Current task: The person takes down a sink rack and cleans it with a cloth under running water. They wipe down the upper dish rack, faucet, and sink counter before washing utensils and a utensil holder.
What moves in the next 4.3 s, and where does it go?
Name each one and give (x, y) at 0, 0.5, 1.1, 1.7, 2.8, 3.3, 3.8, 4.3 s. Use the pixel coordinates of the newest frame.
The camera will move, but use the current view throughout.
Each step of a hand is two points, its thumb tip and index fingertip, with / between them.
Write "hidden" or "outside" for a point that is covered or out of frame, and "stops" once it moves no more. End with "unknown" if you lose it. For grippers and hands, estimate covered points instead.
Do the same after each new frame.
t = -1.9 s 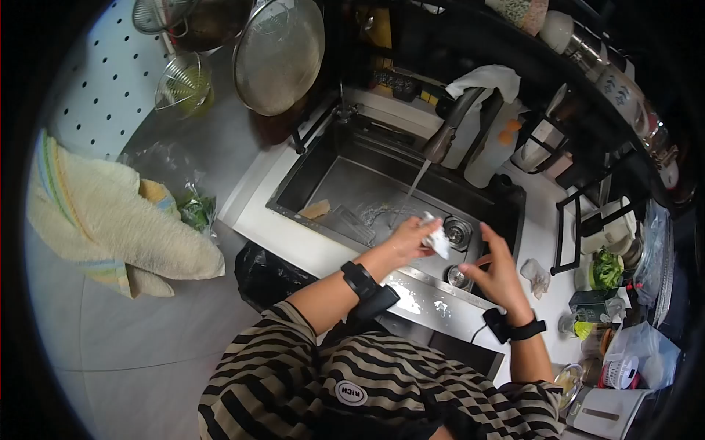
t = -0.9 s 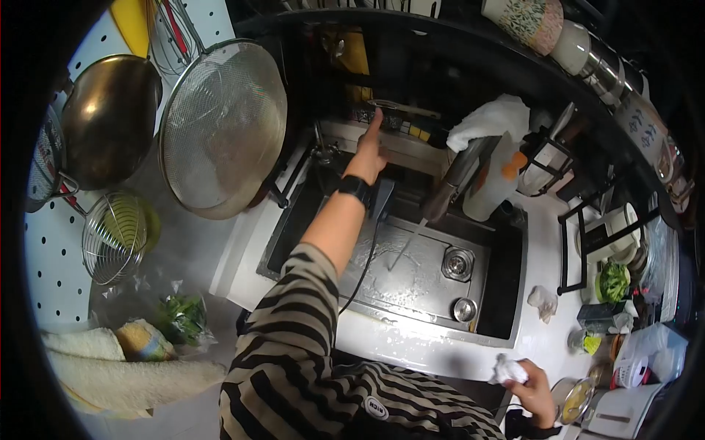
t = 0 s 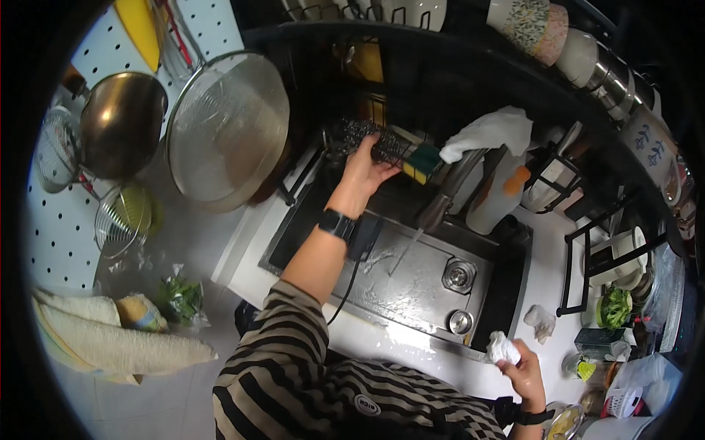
white cloth: (502, 349) (464, 319) (418, 240) (417, 238) (419, 237) (426, 291) (437, 285) (447, 281)
black wire sink rack: (390, 148) (353, 243) (393, 274) (383, 270) (403, 278) (402, 280) (414, 280) (394, 247)
steel wool scrubber: (369, 139) (330, 236) (381, 263) (376, 255) (394, 255) (392, 256) (397, 243) (422, 285)
green and yellow sponge: (422, 163) (372, 262) (398, 308) (371, 305) (395, 306) (384, 304) (403, 303) hidden
thin pale cleaning brush: (410, 137) (370, 249) (411, 299) (387, 304) (407, 292) (398, 301) hidden hidden
left hand: (377, 134)/(382, 138) (338, 246)/(338, 244) (374, 267)/(379, 267) (369, 255)/(374, 257) (388, 259)/(380, 254) (386, 258)/(389, 261) (404, 257)/(388, 249) (388, 261)/(378, 230)
right hand: (499, 365)/(500, 353) (461, 332)/(461, 317) (422, 237)/(421, 233) (412, 235)/(414, 237) (419, 237)/(424, 242) (422, 281)/(433, 289) (404, 278)/(406, 253) (435, 288)/(440, 276)

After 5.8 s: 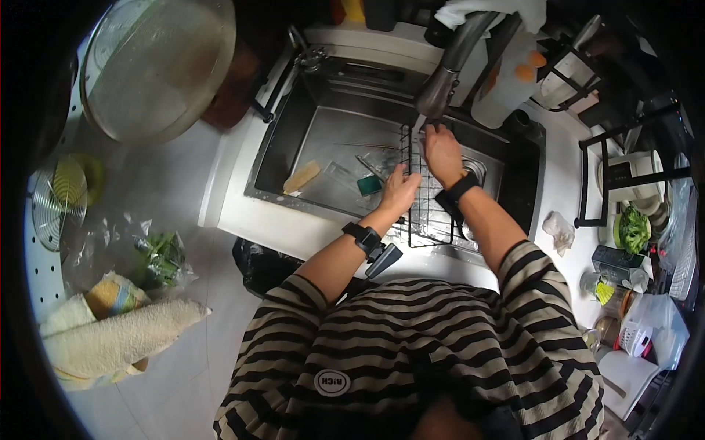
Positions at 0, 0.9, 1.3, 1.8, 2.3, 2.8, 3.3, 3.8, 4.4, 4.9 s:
white cloth: (427, 132) (396, 158) (414, 127) (389, 172) (397, 170) (406, 169) (392, 178) (378, 121) (391, 177) (378, 177)
black wire sink rack: (427, 189) (407, 177) (429, 189) (411, 166) (413, 160) (426, 164) (409, 159) (412, 187) (399, 153) (391, 144)
left hand: (416, 175)/(408, 168) (387, 147)/(391, 153) (412, 161)/(412, 167) (382, 132)/(384, 142) (392, 135)/(375, 136) (399, 131)/(388, 133) (390, 134)/(380, 139) (404, 153)/(383, 146) (382, 136)/(364, 123) (372, 126)/(356, 112)
right hand: (425, 143)/(428, 134) (399, 156)/(403, 144) (407, 131)/(412, 123) (394, 198)/(397, 190) (391, 177)/(391, 165) (404, 156)/(396, 169) (391, 184)/(393, 180) (395, 137)/(389, 124) (392, 198)/(394, 191) (388, 189)/(385, 180)

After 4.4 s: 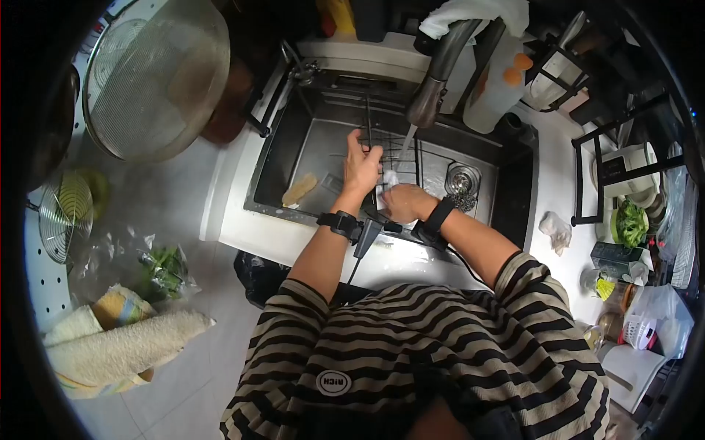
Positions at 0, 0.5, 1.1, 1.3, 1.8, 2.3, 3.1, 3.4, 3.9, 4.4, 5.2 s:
white cloth: (387, 186) (373, 187) (389, 183) (449, 147) (432, 134) (438, 147) (446, 171) (452, 128) (448, 133) (409, 161) (405, 180)
black wire sink rack: (393, 163) (385, 154) (367, 154) (367, 158) (400, 178) (399, 179) (385, 172) (404, 181) (387, 174) (398, 184) (380, 161)
left hand: (376, 147)/(358, 135) (366, 138)/(350, 124) (349, 143)/(335, 130) (344, 150)/(334, 143) (378, 160)/(372, 141) (371, 156)/(367, 134) (357, 151)/(342, 136) (383, 160)/(368, 147) (374, 162)/(350, 149) (385, 166)/(365, 148) (357, 144)/(343, 131)
right hand: (388, 207)/(390, 200) (384, 199)/(380, 189) (402, 187)/(403, 183) (451, 152)/(448, 155) (430, 109)/(427, 115) (420, 124)/(417, 121) (450, 142)/(445, 154) (468, 113)/(457, 116) (463, 110)/(457, 119) (405, 167)/(426, 154) (400, 185)/(412, 180)

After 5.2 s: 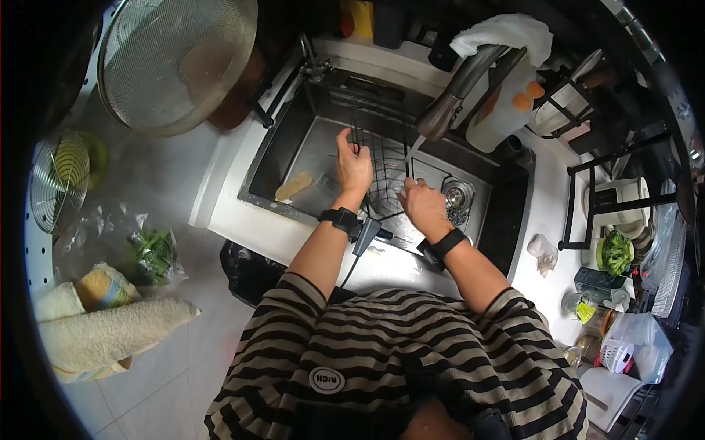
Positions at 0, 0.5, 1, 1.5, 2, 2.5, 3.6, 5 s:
white cloth: (405, 189) (434, 166) (413, 176) (411, 137) (410, 140) (429, 150) (419, 156) (439, 152)
black wire sink rack: (383, 167) (404, 186) (403, 187) (409, 197) (399, 193) (409, 199) (399, 195) (387, 176)
left hand: (363, 147)/(350, 133) (384, 159)/(388, 161) (404, 153)/(401, 148) (407, 159)/(410, 156) (404, 159)/(405, 150) (401, 152)/(414, 160) (395, 145)/(396, 156) (365, 152)/(368, 167)
right hand: (400, 194)/(412, 189) (424, 159)/(428, 161) (411, 167)/(422, 170) (410, 144)/(412, 134) (409, 153)/(410, 138) (423, 149)/(424, 141) (413, 156)/(422, 148) (458, 130)/(441, 129)

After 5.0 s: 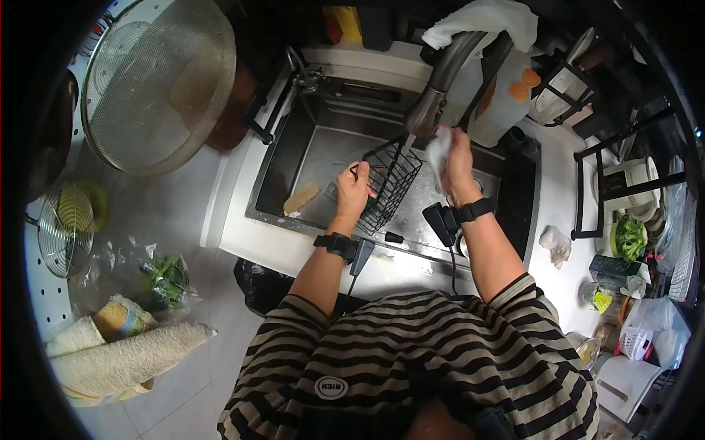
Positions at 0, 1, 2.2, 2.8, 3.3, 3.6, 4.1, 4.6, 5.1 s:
white cloth: (438, 154) (397, 151) (393, 172) (393, 171) (400, 136) (410, 184) (405, 157) (437, 167) (414, 146)
black wire sink rack: (389, 183) (383, 195) (381, 182) (383, 171) (391, 184) (372, 168) (374, 171) (400, 189) (405, 192)
left hand: (364, 161)/(369, 176) (380, 162)/(377, 176) (368, 149)/(371, 168) (333, 151)/(355, 166) (345, 145)/(363, 167) (316, 139)/(336, 156) (324, 138)/(343, 157) (344, 153)/(362, 173) (366, 142)/(384, 162)
right hand: (456, 129)/(438, 129) (389, 152)/(396, 145) (399, 184)/(398, 172) (393, 190)/(389, 176) (401, 148)/(403, 136) (409, 188)/(410, 181) (407, 161)/(409, 151) (441, 149)/(431, 142) (410, 152)/(414, 141)

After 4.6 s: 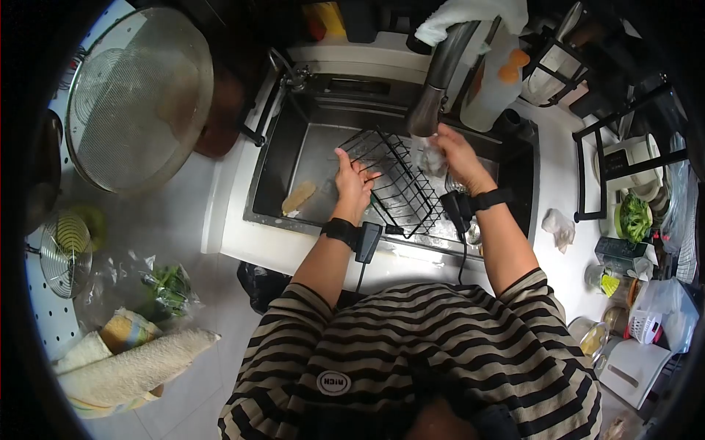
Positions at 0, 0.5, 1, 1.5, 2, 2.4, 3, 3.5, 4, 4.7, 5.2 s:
white cloth: (428, 156) (403, 137) (396, 131) (404, 188) (404, 188) (392, 135) (427, 225) stops
black wire sink rack: (393, 181) (398, 184) (399, 187) (372, 169) (368, 169) (381, 174) (368, 167) (377, 158) (410, 158) (415, 184) (405, 193)
tan loofah sponge: (298, 197) (298, 197) (298, 197) (298, 197) (298, 197) (298, 197) (298, 197) (298, 197) (332, 184) (392, 163) (403, 166)
left hand: (334, 149)/(354, 168) (354, 137)/(376, 155) (359, 136)/(375, 159) (326, 145)/(346, 165) (316, 141)/(336, 161) (338, 138)/(356, 161) (297, 153)/(322, 169) (320, 156)/(352, 152) (315, 189)/(308, 190) (398, 168)/(392, 144) (396, 135)/(416, 146)
right hand: (431, 138)/(421, 131) (398, 143)/(402, 132) (394, 143)/(396, 134) (406, 182)/(409, 175) (404, 190)/(411, 191) (396, 143)/(399, 141) (430, 190)/(430, 189) (432, 140)/(432, 155) (455, 154)/(456, 172) (428, 156)/(437, 170) (403, 154)/(402, 138)

